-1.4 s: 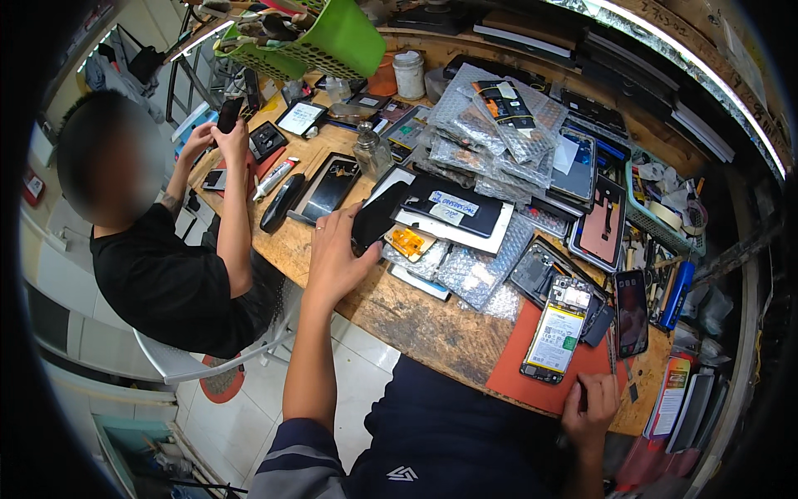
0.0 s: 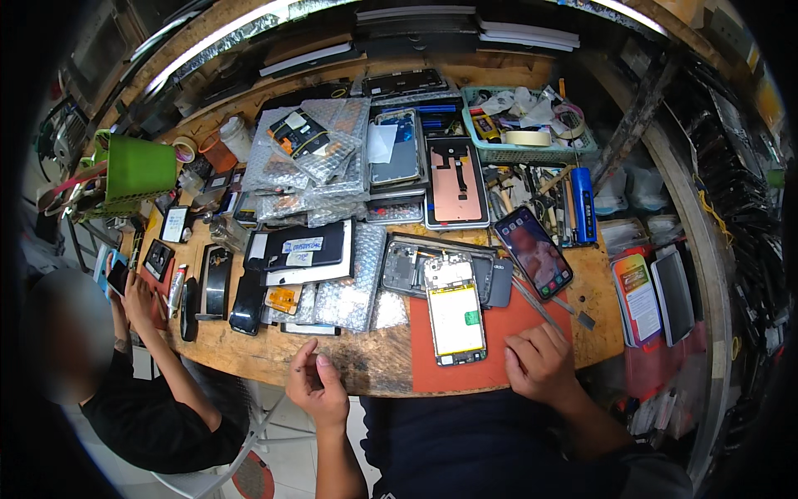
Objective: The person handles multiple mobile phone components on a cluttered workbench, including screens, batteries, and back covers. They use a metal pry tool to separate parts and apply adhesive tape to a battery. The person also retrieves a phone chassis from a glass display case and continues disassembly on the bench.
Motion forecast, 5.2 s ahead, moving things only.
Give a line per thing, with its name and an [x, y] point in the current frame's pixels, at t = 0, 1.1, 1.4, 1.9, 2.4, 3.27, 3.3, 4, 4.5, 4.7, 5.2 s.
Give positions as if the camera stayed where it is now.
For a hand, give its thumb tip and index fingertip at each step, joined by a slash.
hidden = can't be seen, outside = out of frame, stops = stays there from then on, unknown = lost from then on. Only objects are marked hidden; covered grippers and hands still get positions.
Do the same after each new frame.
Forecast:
rubber-banded bubble-wrap bundle of phone parts: [303, 140] [272, 113] [278, 123] [459, 178] [454, 189] [476, 210] [476, 208] [471, 202] [470, 200] [476, 201] [467, 211]
left hand: [320, 357]/[315, 343] [255, 128]/[257, 109] [267, 177]/[271, 153] [400, 249]/[402, 218] [471, 210]/[425, 164] [454, 209]/[425, 174] [457, 209]/[425, 174] [463, 205]/[432, 177] [460, 208]/[427, 179] [440, 195]/[419, 169] [441, 187]/[440, 180]
right hand: [512, 351]/[513, 341] [510, 348]/[513, 340] [514, 343]/[515, 334] [473, 193]/[456, 167] [474, 247]/[469, 187] [504, 221]/[474, 196] [504, 221]/[474, 196] [493, 236]/[471, 209] [495, 233]/[472, 214] [501, 220]/[480, 206] [496, 234]/[472, 217]

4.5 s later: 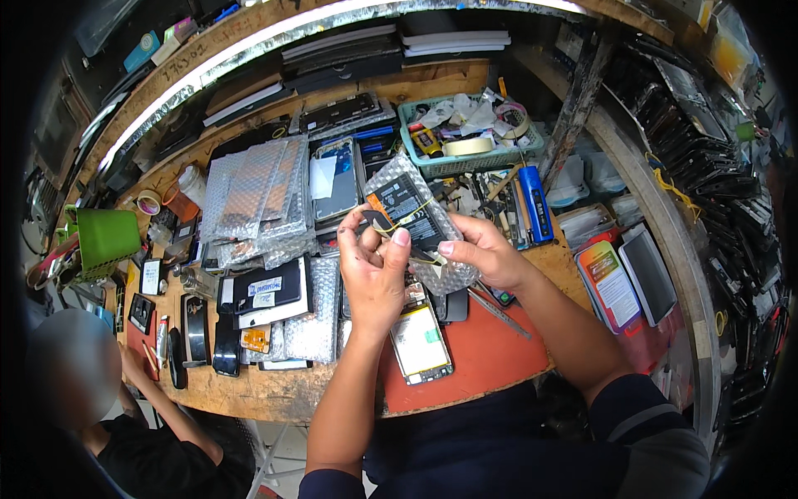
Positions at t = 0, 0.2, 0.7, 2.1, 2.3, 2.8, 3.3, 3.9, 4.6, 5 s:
rubber-banded bubble-wrap bundle of phone parts: [414, 221] [420, 221] [412, 233] [472, 251] [439, 227] [276, 230] [318, 413] [315, 400] stops
opened phone with exposed battery and labeled screen: [420, 338] [420, 338] [420, 338] [420, 338] [420, 338] [420, 338] [420, 338] [400, 324] [412, 369] [425, 370]
left hand: [403, 232]/[370, 207] [379, 223]/[361, 198] [381, 214]/[381, 206] [476, 265]/[475, 240] [442, 237]/[439, 221] [244, 236]/[274, 221] [303, 417]/[301, 397] [331, 412]/[314, 399] [316, 421]/[266, 417] [420, 424]/[423, 421]
right hand: [442, 250]/[419, 234] [448, 236]/[426, 225] [443, 252]/[418, 238] [482, 189]/[482, 171] [492, 185]/[467, 186] [457, 204]/[446, 205] [432, 263]/[428, 256] [418, 351]/[429, 296] [455, 390]/[447, 357] [467, 190]/[464, 176]

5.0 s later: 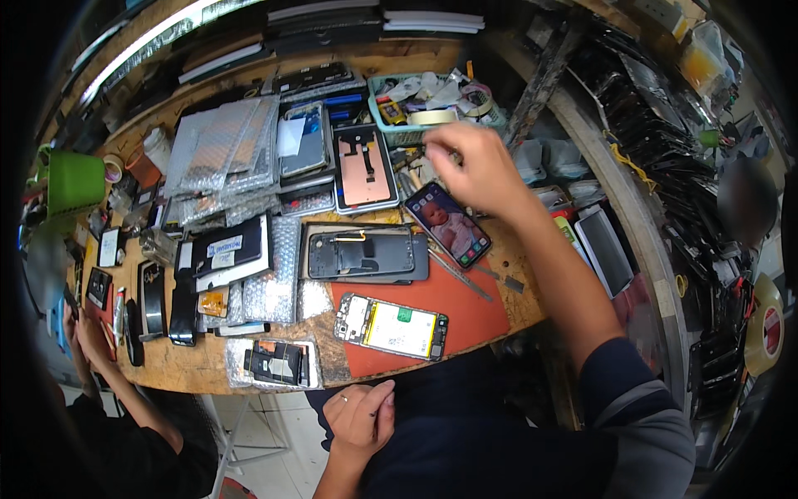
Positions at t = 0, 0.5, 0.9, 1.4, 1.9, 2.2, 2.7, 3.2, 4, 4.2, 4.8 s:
cream masking tape roll: [433, 116] [440, 105] [478, 103] [480, 171] [417, 288] [407, 316] [429, 326] [425, 334] [404, 290] [426, 266] [426, 285]
small strip of masking tape: hidden hidden hidden hidden hidden hidden hidden hidden [364, 437] [261, 400] [261, 393]
left hand: [386, 392]/[389, 388] [369, 389]/[360, 368] [402, 363]/[390, 345] [394, 371]/[381, 353] [411, 340]/[378, 301] [430, 344]/[385, 276] [406, 348]/[401, 343] [396, 359]/[396, 354] [364, 439]/[358, 446] [255, 401]/[254, 403] [250, 397]/[251, 399]
right hand: [433, 154]/[431, 142] [442, 107]/[441, 104] [483, 119]/[477, 108] [494, 211]/[482, 175] [449, 319]/[427, 312] [436, 360]/[412, 326] [431, 367]/[418, 344] [428, 374]/[417, 358] [404, 322]/[408, 319] [425, 291]/[417, 294] [416, 314]/[407, 311]

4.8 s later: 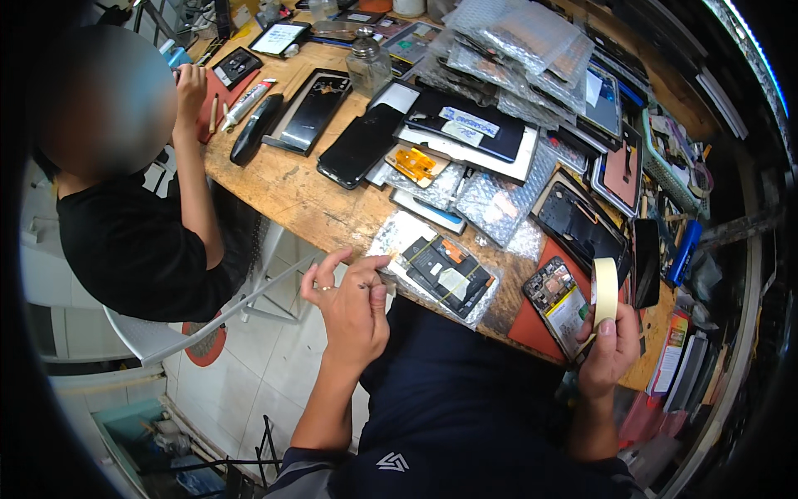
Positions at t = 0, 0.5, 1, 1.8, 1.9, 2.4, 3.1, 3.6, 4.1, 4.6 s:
opened phone with exposed battery and labeled screen: [561, 308] [561, 308] [561, 308] [561, 308] [561, 308] [544, 296] [556, 329] [548, 330] [557, 303] [552, 306]
cream masking tape roll: [603, 294] [591, 297] [592, 306] [674, 145] stops
small strip of masking tape: [388, 288] [390, 302] [412, 294] [507, 311] [524, 304] [522, 311] [519, 322] [509, 320] [530, 279] [532, 271]
left hand: [370, 284]/[369, 287] [370, 280]/[369, 285] [402, 287]/[402, 283] [501, 302]/[499, 303] [523, 294]/[521, 293] [498, 267]/[503, 252] [523, 290]/[523, 292] [541, 320]/[531, 309] [377, 275]/[356, 252] [377, 246]/[350, 215]
right hand: [610, 318]/[594, 309] [590, 325]/[585, 319] [590, 337]/[586, 332] [582, 315]/[592, 277] [561, 330]/[571, 298] [528, 347]/[554, 303] [545, 364]/[596, 316] [540, 364]/[592, 319] [556, 342]/[595, 295] [437, 319]/[465, 262]

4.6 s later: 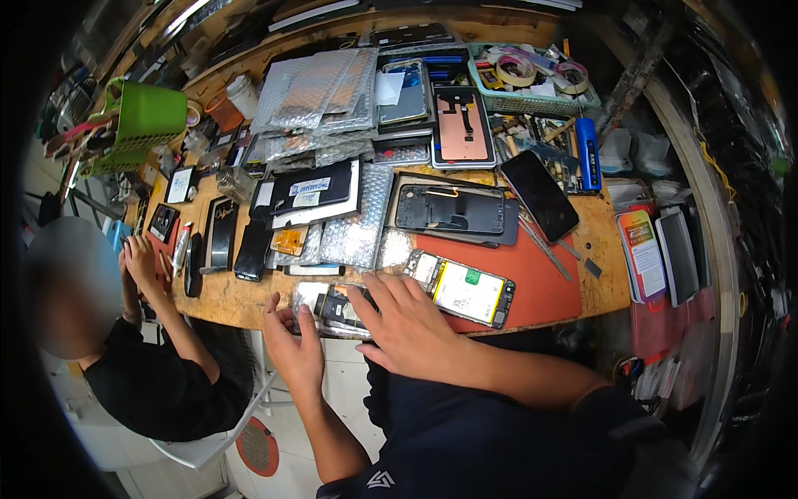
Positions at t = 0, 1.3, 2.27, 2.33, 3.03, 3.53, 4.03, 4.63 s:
rubber-banded bubble-wrap bundle of phone parts: [338, 309] [430, 307] [292, 285] [278, 298] [272, 332] [369, 348] [422, 322] [420, 318]
opened phone with exposed battery and labeled screen: [461, 288] hidden [298, 272] [284, 283] [278, 303] [325, 295] [409, 268] [405, 266]
dark phone back cover: [456, 210] [456, 210] [469, 220] [463, 220] [449, 219] [459, 218] [471, 219] [483, 238]
black camera lens and board cover: [413, 206] [413, 206] [430, 202] [424, 204] [405, 205] [419, 203] [429, 200] [433, 204]
empty phone housing frame: [449, 182] [449, 182] [458, 215] [452, 216] [449, 224] stops
left hand: [304, 310]/[278, 296] [436, 349]/[433, 320] [266, 288]/[291, 251] [247, 288]/[275, 249] [250, 328]/[279, 258] [293, 307]/[328, 249] [392, 256]/[419, 226] [382, 261]/[407, 221]
right hand: [366, 344]/[355, 293] [452, 351]/[457, 289] [514, 271]/[510, 258] [512, 271]/[509, 255] [317, 348]/[314, 304] [514, 274]/[511, 251] [530, 261]/[529, 253] [530, 266]/[537, 258]

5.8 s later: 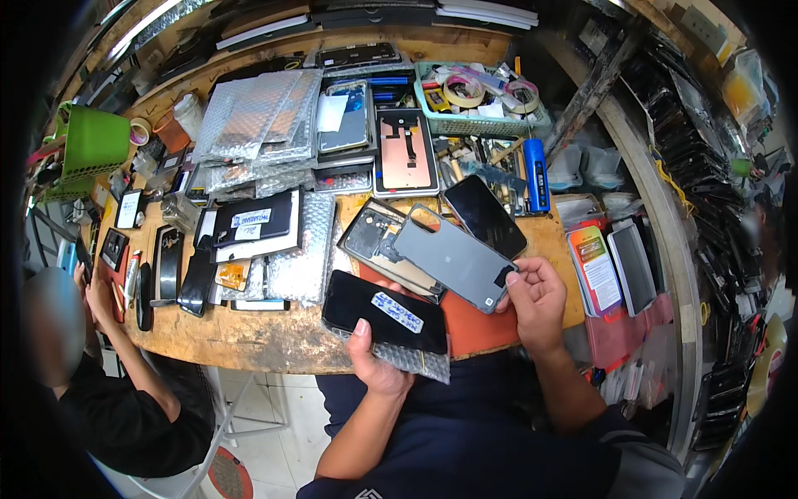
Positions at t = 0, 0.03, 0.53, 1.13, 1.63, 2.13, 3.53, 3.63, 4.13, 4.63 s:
rubber-banded bubble-wrap bundle of phone parts: [411, 359] [412, 361] [402, 350] stops
dark phone back cover: [455, 258] [455, 258] [448, 252] [445, 272] [474, 266] [495, 251] [397, 261] [404, 266] [418, 263] [410, 254]
black camera lens and board cover: [389, 245] [389, 244] [387, 238] [401, 240] [400, 252] [385, 242] [334, 251] [343, 258] [344, 247] [373, 266]
left hand: [348, 321]/[383, 284] [354, 320]/[384, 283] [357, 299]/[343, 283] [392, 225]/[385, 217] [416, 234]/[405, 241] [386, 238]/[386, 230] [350, 252]/[344, 251] [355, 256]/[347, 254] [330, 241]/[333, 243] [359, 258]/[372, 242]
right hand: [509, 274]/[512, 265] [509, 274]/[511, 266] [505, 267]/[505, 258] [507, 279]/[506, 269] [528, 278]/[527, 271] [543, 271]/[544, 264] [450, 336]/[446, 311] [437, 342]/[439, 288] [427, 308]/[427, 248] [432, 295]/[409, 264]

